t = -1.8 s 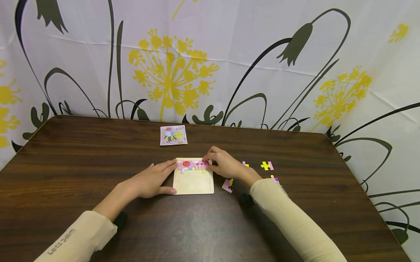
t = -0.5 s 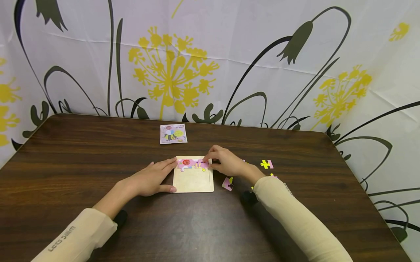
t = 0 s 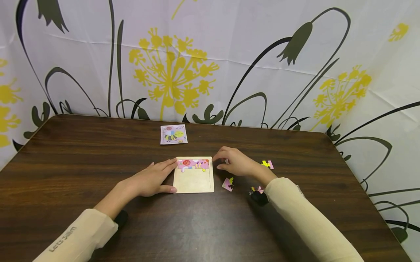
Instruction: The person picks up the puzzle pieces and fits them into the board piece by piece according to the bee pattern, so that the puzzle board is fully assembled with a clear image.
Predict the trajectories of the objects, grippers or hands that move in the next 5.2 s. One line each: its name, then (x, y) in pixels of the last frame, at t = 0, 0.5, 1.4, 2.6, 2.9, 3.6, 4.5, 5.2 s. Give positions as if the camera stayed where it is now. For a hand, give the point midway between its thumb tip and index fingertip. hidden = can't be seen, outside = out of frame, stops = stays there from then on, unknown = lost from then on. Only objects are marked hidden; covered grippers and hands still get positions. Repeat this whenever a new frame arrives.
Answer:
right hand: (207, 163) (217, 163) (224, 162) stops

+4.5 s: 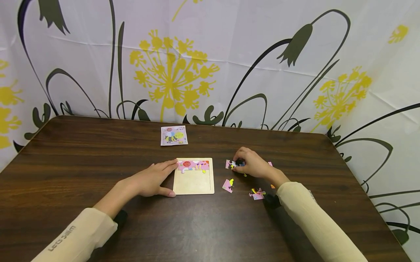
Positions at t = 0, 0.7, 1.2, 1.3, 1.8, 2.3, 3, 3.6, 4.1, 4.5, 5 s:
pink puzzle piece with white wing and bee tail: (232, 164) (232, 164) (232, 163) (231, 163) (228, 162) (217, 161) (200, 170) (188, 172) (185, 174) stops
right hand: (225, 165) (225, 165) (225, 164) (224, 163) (220, 163) (210, 162) (194, 169) (183, 171) (178, 174) stops

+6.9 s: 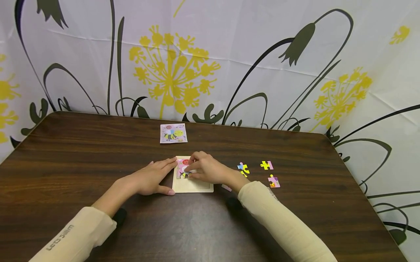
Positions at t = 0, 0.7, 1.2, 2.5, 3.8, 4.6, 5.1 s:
right hand: (179, 174) (179, 177) (184, 175) (233, 167) (237, 170) stops

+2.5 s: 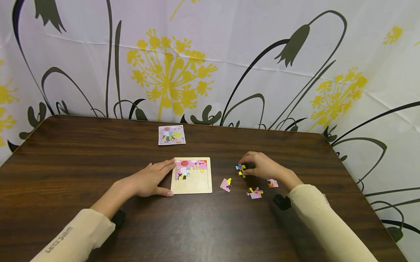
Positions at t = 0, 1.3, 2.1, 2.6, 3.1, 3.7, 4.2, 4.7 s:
blue, yellow and black bee body puzzle piece: (241, 170) (241, 170) (241, 170) (241, 170) (242, 169) (242, 169) (242, 165) (231, 164)

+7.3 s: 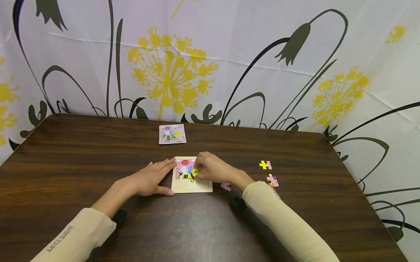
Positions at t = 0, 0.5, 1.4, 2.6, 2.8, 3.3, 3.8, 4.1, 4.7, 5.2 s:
right hand: (188, 173) (188, 173) (187, 173) (186, 174) (186, 174) (187, 172) (193, 169) (197, 168) (209, 166) (221, 164)

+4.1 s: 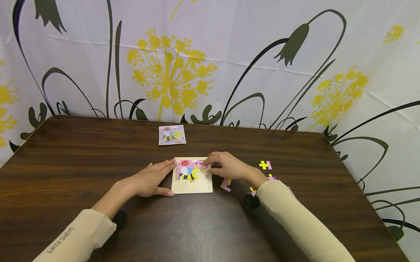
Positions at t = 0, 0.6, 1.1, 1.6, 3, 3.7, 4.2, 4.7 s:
right hand: (197, 168) (209, 167) (221, 165) (243, 162) (259, 164) stops

